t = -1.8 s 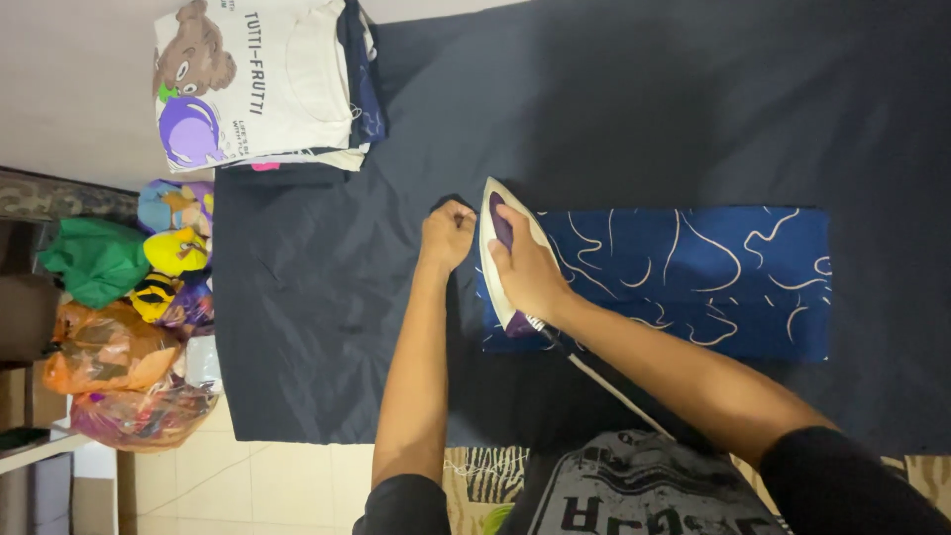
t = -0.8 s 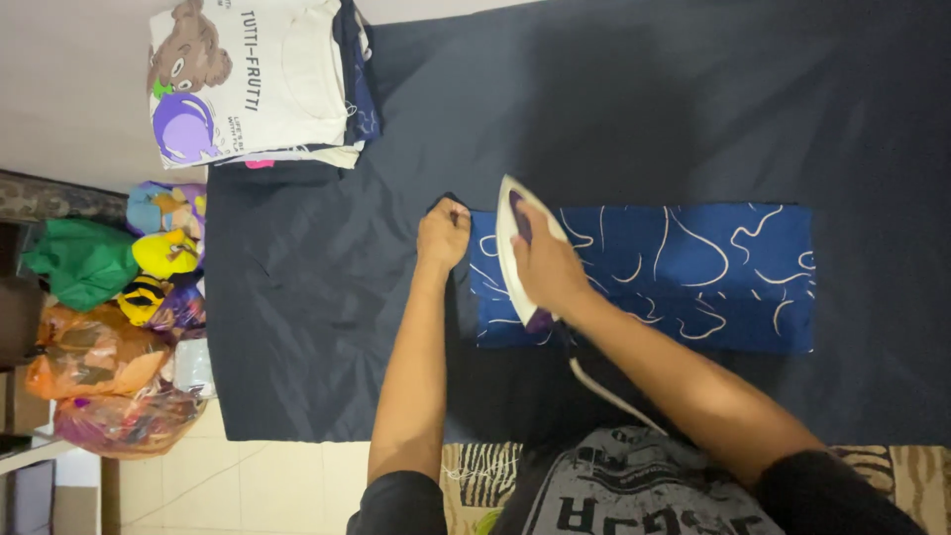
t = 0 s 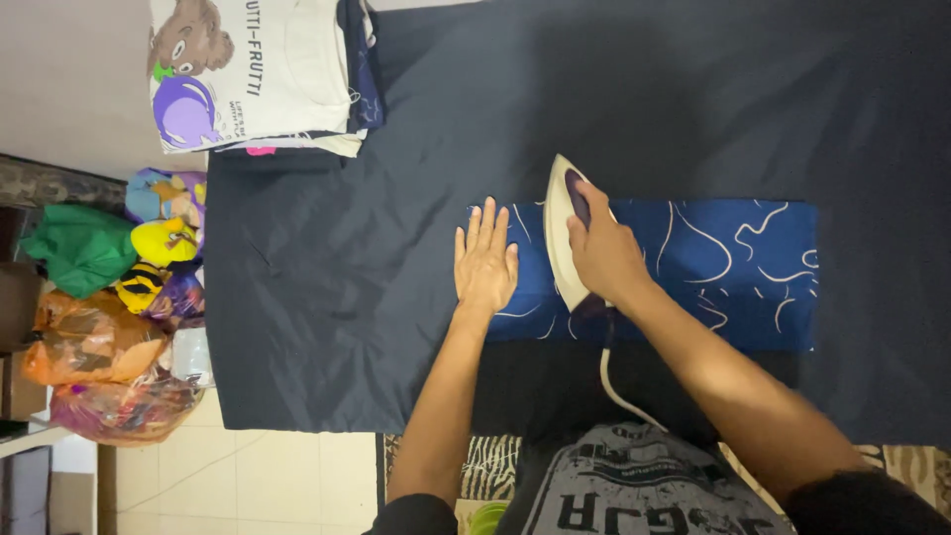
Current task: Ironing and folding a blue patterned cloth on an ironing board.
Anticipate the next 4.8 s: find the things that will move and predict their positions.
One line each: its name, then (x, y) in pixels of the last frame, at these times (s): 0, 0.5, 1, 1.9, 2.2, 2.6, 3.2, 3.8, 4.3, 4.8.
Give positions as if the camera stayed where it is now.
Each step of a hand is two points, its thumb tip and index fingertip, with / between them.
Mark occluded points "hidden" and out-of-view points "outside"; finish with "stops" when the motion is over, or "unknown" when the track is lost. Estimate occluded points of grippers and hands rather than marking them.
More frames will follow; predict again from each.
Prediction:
white and purple iron: (576, 235) (617, 256) (635, 251) (586, 274) (574, 273) (564, 272) (553, 253) (797, 255) outside outside
blue patterned cloth: (646, 273) (646, 273) (646, 273) (646, 273) (646, 273) (646, 273) (646, 273) (646, 273) (665, 285) (643, 272)
left hand: (512, 251)/(503, 212) (513, 252)/(504, 214) (512, 255)/(503, 217) (510, 258)/(498, 221) (510, 258)/(498, 220) (509, 257)/(498, 218) (508, 255)/(497, 216) (501, 254)/(487, 216) (492, 258)/(457, 234) (483, 273)/(448, 288)
right hand: (570, 224)/(576, 189) (618, 241)/(625, 206) (636, 238)/(646, 202) (574, 256)/(576, 221) (563, 255)/(562, 221) (548, 253)/(544, 219) (540, 237)/(537, 206) (829, 229)/(838, 194) outside (915, 319)/(926, 316)

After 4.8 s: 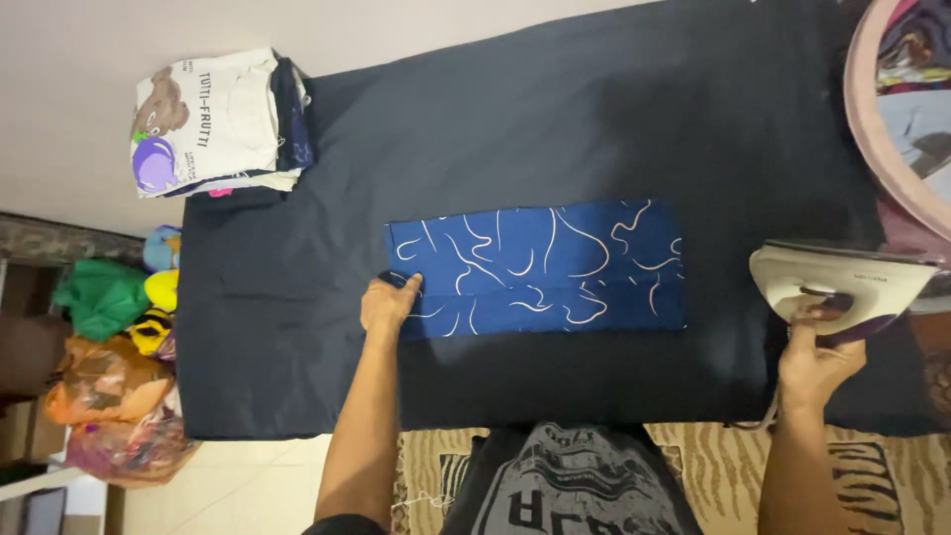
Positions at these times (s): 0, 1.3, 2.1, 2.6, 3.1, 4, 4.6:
blue patterned cloth: (538, 269) (543, 282) (605, 267) (616, 257) (621, 263) (567, 253) (555, 241)
left hand: (415, 278)/(386, 293) (444, 282)/(440, 293) (584, 316)/(569, 265) (587, 313)/(570, 258) (551, 227)/(539, 212) (478, 210)/(474, 199) (491, 309)/(484, 319)
right hand: (807, 316)/(815, 312) (514, 250)/(520, 215) (676, 238)/(651, 233) (709, 220)/(709, 204) (610, 240)/(637, 204) (553, 240)/(572, 199) (741, 352)/(808, 356)

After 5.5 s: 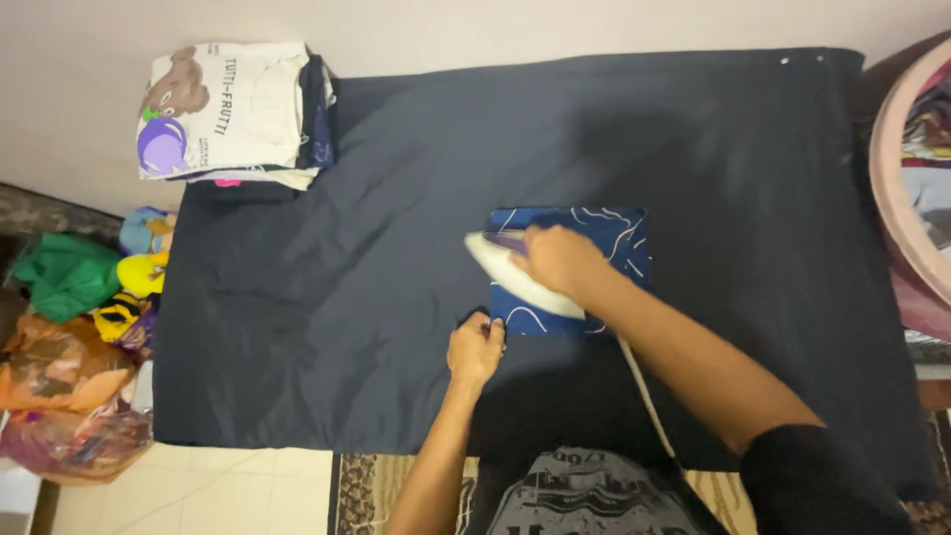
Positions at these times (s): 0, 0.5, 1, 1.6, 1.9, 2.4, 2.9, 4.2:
white and purple iron: (530, 272) (548, 252) (546, 242) (540, 291) (543, 288) (535, 286) (525, 284) (557, 235)
blue patterned cloth: (569, 270) (567, 277) (562, 268) (564, 265) (566, 262) (567, 255) (571, 251) (544, 240)
left hand: (497, 324)/(495, 331) (497, 325)/(494, 335) (491, 321)/(492, 331) (488, 321)/(489, 328) (486, 323)/(487, 329) (483, 321)/(485, 326) (484, 326)/(485, 328) (476, 221)/(465, 190)
right hand: (513, 256)/(538, 248) (535, 233)/(558, 229) (532, 233)/(563, 230) (535, 296)/(549, 278) (543, 299)/(553, 280) (528, 303)/(537, 282) (518, 303)/(526, 281) (524, 221)/(521, 233)

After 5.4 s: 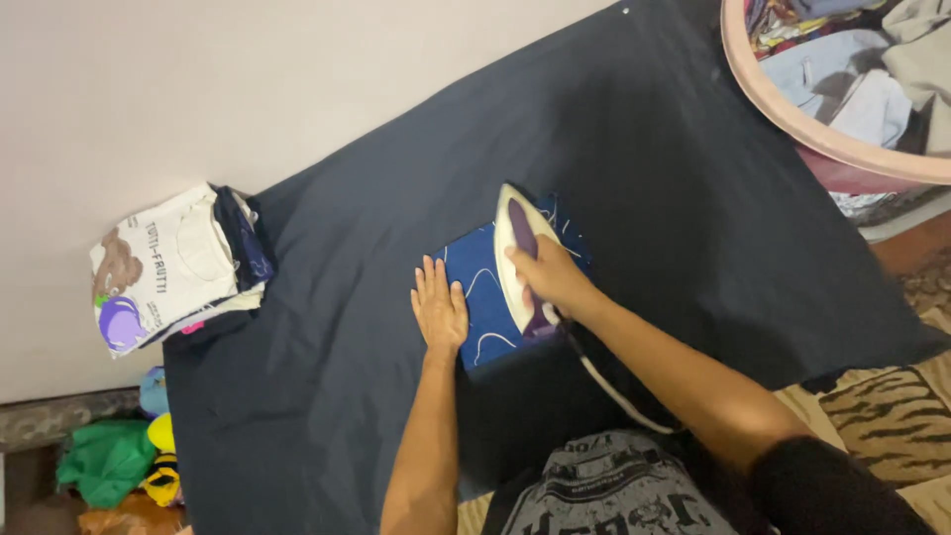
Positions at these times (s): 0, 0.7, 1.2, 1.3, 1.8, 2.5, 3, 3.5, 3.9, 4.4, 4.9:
white and purple iron: (526, 260) (571, 265) (569, 281) (577, 276) (522, 305) (691, 149) (840, 225) (834, 250) stops
blue patterned cloth: (516, 282) (516, 282) (516, 282) (516, 282) (516, 282) (516, 282) (535, 284) (538, 293) (521, 316) (475, 242) (510, 280)
left hand: (457, 285)/(439, 261) (454, 285)/(436, 261) (496, 278)/(469, 247) (524, 280)/(500, 246) (465, 295)/(446, 269) (469, 293)/(447, 268) (459, 273)/(438, 254) (465, 284)/(459, 276) (441, 319)/(435, 310) (409, 317)/(405, 313) (454, 380)/(442, 370)
right hand: (508, 245)/(516, 264) (561, 254)/(581, 257) (560, 273)/(578, 290) (565, 259)/(583, 278) (496, 299)/(520, 297) (714, 177)/(728, 168) (832, 264)/(838, 252) (643, 295)/(667, 265) (544, 251)/(541, 243) (526, 261)/(539, 264) (801, 304)/(881, 301)

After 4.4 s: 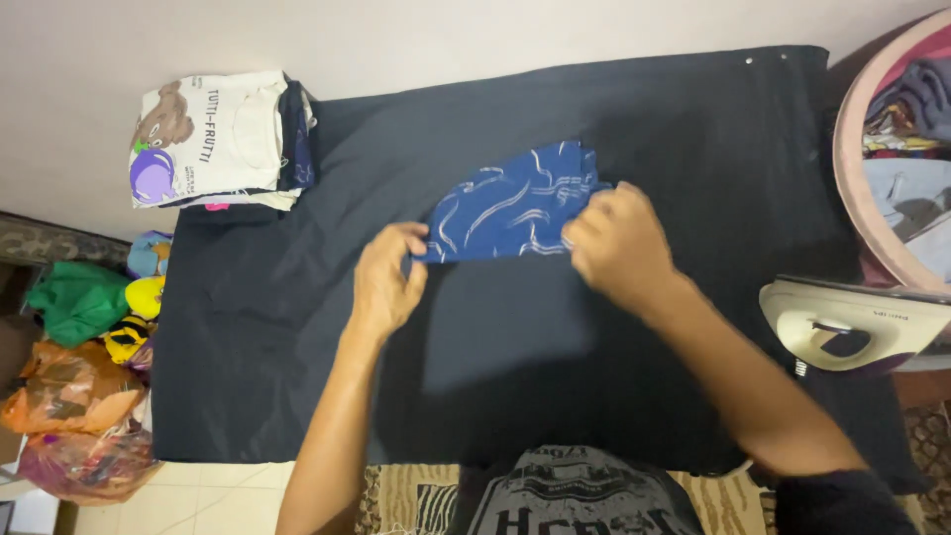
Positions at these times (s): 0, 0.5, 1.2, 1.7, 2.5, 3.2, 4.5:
white and purple iron: (844, 327) (844, 327) (553, 246) (542, 255) (555, 248) (563, 248) (537, 273)
blue patterned cloth: (513, 208) (518, 259) stops
left hand: (424, 264)/(422, 258) (437, 338)/(427, 325) (488, 251)/(481, 224) (505, 246)/(490, 215) stops
right hand: (565, 244)/(574, 250) (794, 360)/(870, 378) (569, 213)/(571, 229) (563, 223)/(569, 242) (582, 224)/(605, 210) (593, 221)/(607, 204) (558, 260)/(569, 244)

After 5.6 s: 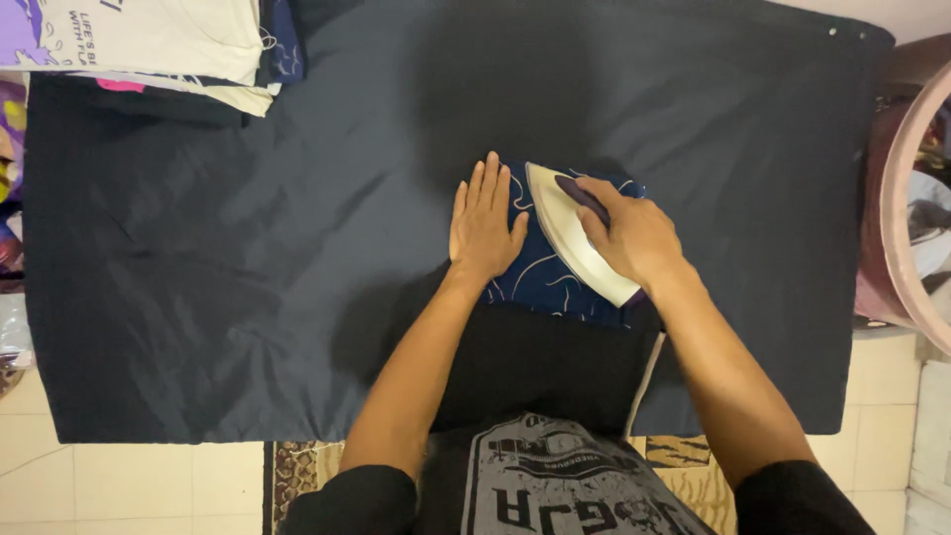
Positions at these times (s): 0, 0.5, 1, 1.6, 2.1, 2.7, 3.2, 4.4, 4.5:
white and purple iron: (585, 238) (583, 231) (571, 231) (551, 223) (555, 223) (561, 226) (617, 212) (562, 279) (566, 281)
blue patterned cloth: (562, 245) (562, 245) (569, 248) (564, 251) (565, 256) (564, 251) (560, 246) (542, 243) (544, 241)
left hand: (524, 215)/(504, 167) (520, 221)/(491, 168) (486, 291)/(471, 298) (483, 292)/(471, 300) (483, 294)/(470, 302) (482, 291)/(468, 299) (475, 292)/(467, 293) (464, 292)/(459, 291) (464, 293)/(460, 292)
right hand: (584, 216)/(579, 188) (579, 217)/(572, 186) (569, 216)/(557, 185) (547, 210)/(532, 176) (550, 208)/(537, 179) (558, 206)/(546, 178) (612, 214)/(605, 180) (564, 289)/(547, 266) (569, 297)/(551, 274)

